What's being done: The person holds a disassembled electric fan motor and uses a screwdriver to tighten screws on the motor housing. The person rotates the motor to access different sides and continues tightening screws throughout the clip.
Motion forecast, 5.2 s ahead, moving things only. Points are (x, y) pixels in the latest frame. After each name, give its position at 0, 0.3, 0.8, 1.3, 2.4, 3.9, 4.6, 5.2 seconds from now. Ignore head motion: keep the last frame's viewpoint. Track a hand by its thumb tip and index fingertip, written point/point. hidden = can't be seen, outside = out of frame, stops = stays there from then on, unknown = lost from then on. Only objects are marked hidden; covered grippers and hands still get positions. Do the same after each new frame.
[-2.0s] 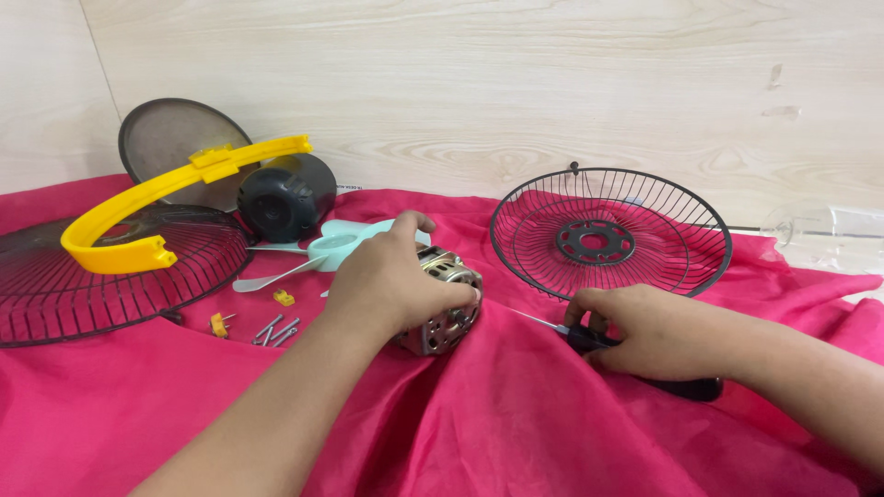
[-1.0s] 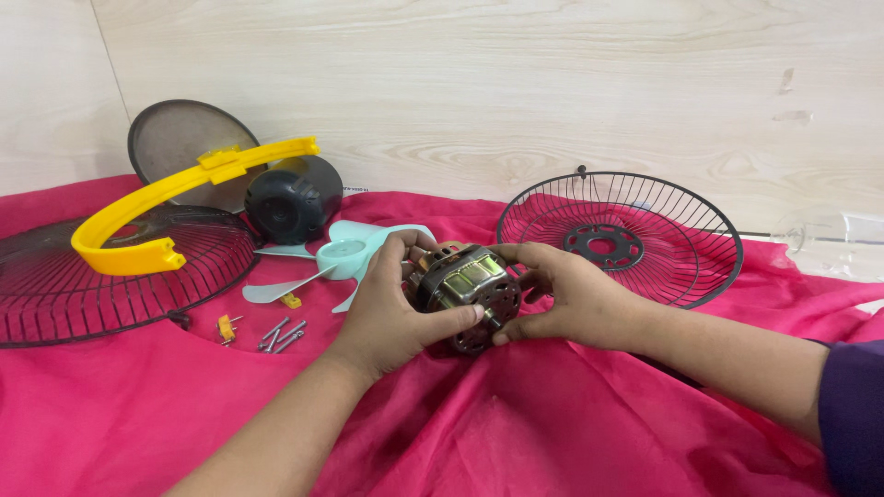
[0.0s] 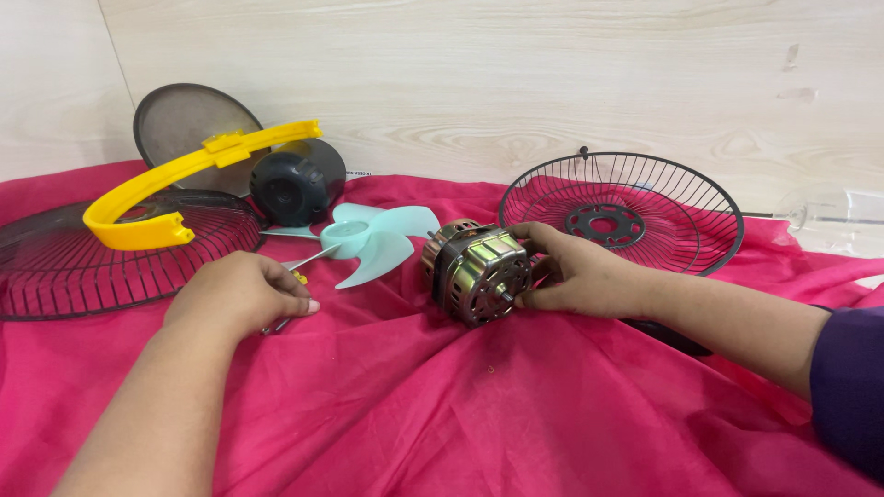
long silver screw: (280, 324) (290, 323) (423, 226) (511, 207) hidden hidden hidden hidden
left hand: (310, 313)/(299, 303) (321, 304)/(311, 296) (428, 213)/(420, 211) (524, 215)/(513, 196) (506, 205)/(495, 202) (478, 224)/(477, 212) (482, 226)/(459, 228) (514, 229)/(473, 234)
right hand: (524, 300)/(500, 232) (523, 301)/(502, 234) (526, 279)/(503, 225) (543, 217)/(536, 208) (536, 238)/(535, 250) (521, 244)/(521, 242) stops

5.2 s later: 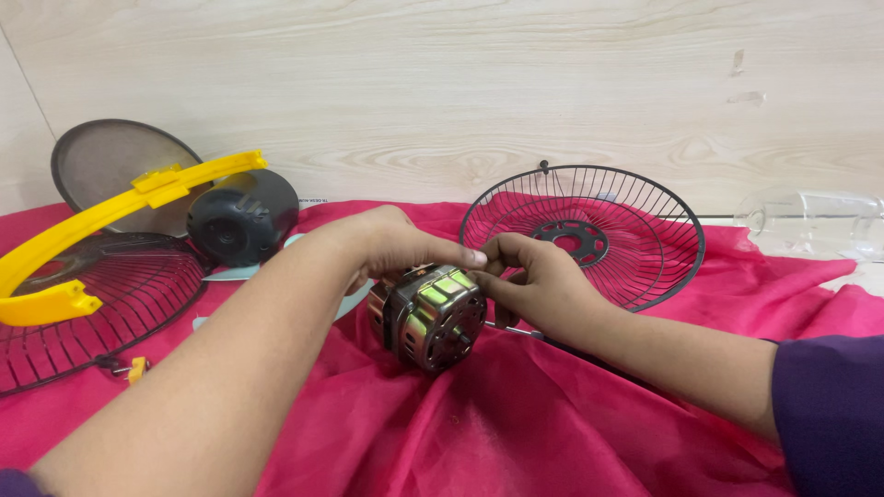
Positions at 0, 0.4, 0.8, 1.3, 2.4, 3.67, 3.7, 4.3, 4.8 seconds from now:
black-handled screwdriver: (573, 351) (573, 351) (573, 351) (573, 351) (586, 342) (627, 320) stops
left hand: (467, 265)/(428, 271) (474, 283)/(427, 265) (474, 266)/(436, 264) (483, 284)/(443, 275) (466, 265)/(437, 274) stops
right hand: (476, 280)/(480, 275) (487, 278)/(479, 273) (484, 280)/(480, 279) (495, 282)/(483, 287) (562, 339)/(550, 318) (606, 310)/(572, 298) stops

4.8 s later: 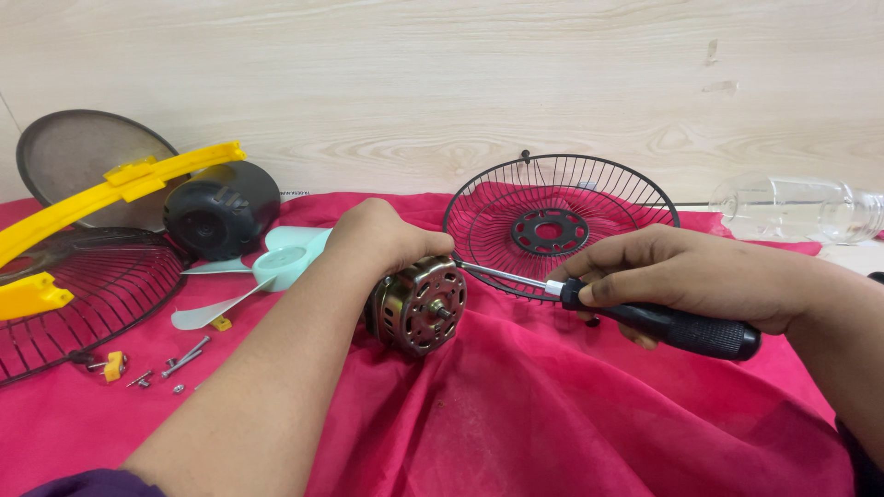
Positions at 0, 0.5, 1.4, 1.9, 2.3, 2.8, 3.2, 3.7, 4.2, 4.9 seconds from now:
black-handled screwdriver: (604, 301) (577, 307) (574, 294) (575, 295) (577, 296) (577, 295) (573, 295) (578, 300) (575, 302) (577, 294)
left hand: (446, 250)/(403, 256) (433, 242)/(392, 261) (418, 235)/(399, 251) (416, 240)/(397, 256) (423, 244)/(402, 257) stops
right hand: (581, 294)/(549, 284) (548, 328)/(559, 286) (543, 321)/(559, 291) (528, 287)/(566, 314) (542, 323)/(573, 295) (536, 281)/(570, 305) (536, 321)/(566, 292) (531, 277)/(562, 312) (543, 318)/(559, 304) (547, 319)/(562, 285)

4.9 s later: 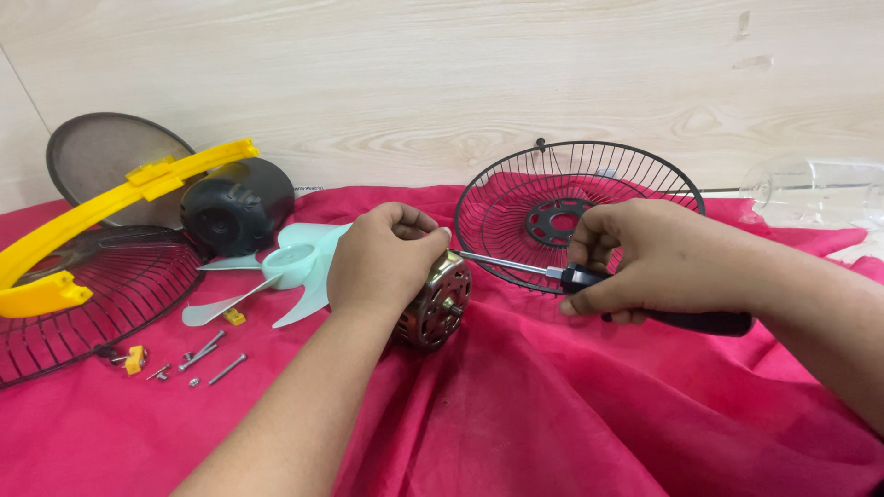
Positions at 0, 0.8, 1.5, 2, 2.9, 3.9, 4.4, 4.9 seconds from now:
right hand: (569, 311)/(585, 277) (559, 324)/(551, 247) (559, 281)/(581, 289) (558, 306)/(582, 275) (561, 310)/(582, 272) (560, 311)/(586, 276) (557, 285)/(591, 285) (550, 286)/(585, 289)

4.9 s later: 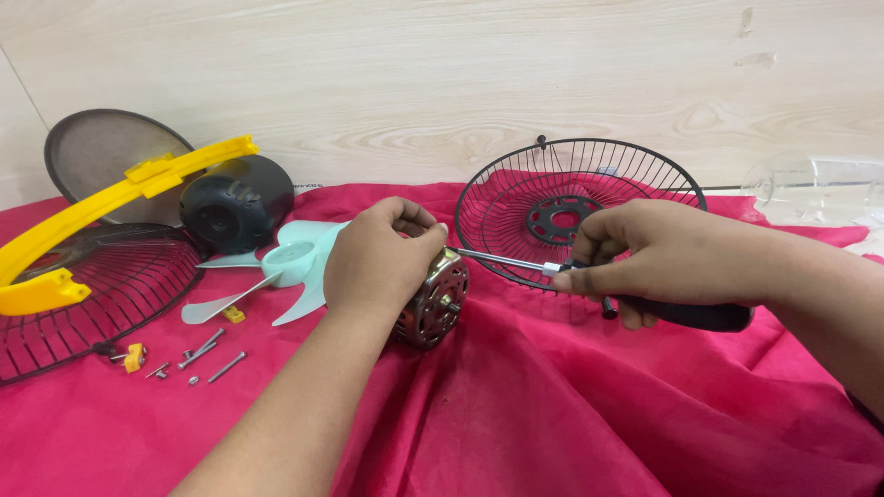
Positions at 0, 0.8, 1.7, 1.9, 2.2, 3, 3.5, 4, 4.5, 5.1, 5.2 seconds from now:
right hand: (550, 284)/(585, 287) (563, 316)/(579, 278) (574, 310)/(596, 281) (553, 286)/(590, 297) (555, 297)/(582, 271) (563, 316)/(569, 249) (551, 264)/(580, 313) (557, 310)/(575, 288) (558, 321)/(565, 264) (555, 277)/(580, 291) (559, 306)/(578, 265)

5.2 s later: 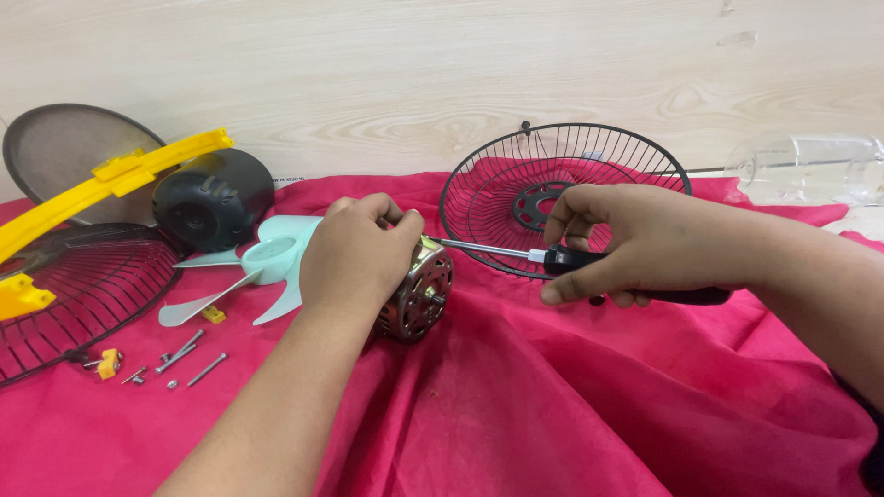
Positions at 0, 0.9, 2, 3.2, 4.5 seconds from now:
left hand: (413, 216)/(397, 227) (413, 217)/(397, 228) (413, 217)/(397, 229) (398, 206)/(394, 215) (393, 195)/(389, 217)
right hand: (544, 294)/(563, 251) (543, 296)/(557, 245) (539, 291)/(559, 269) (548, 284)/(569, 250) (522, 260)/(548, 279)

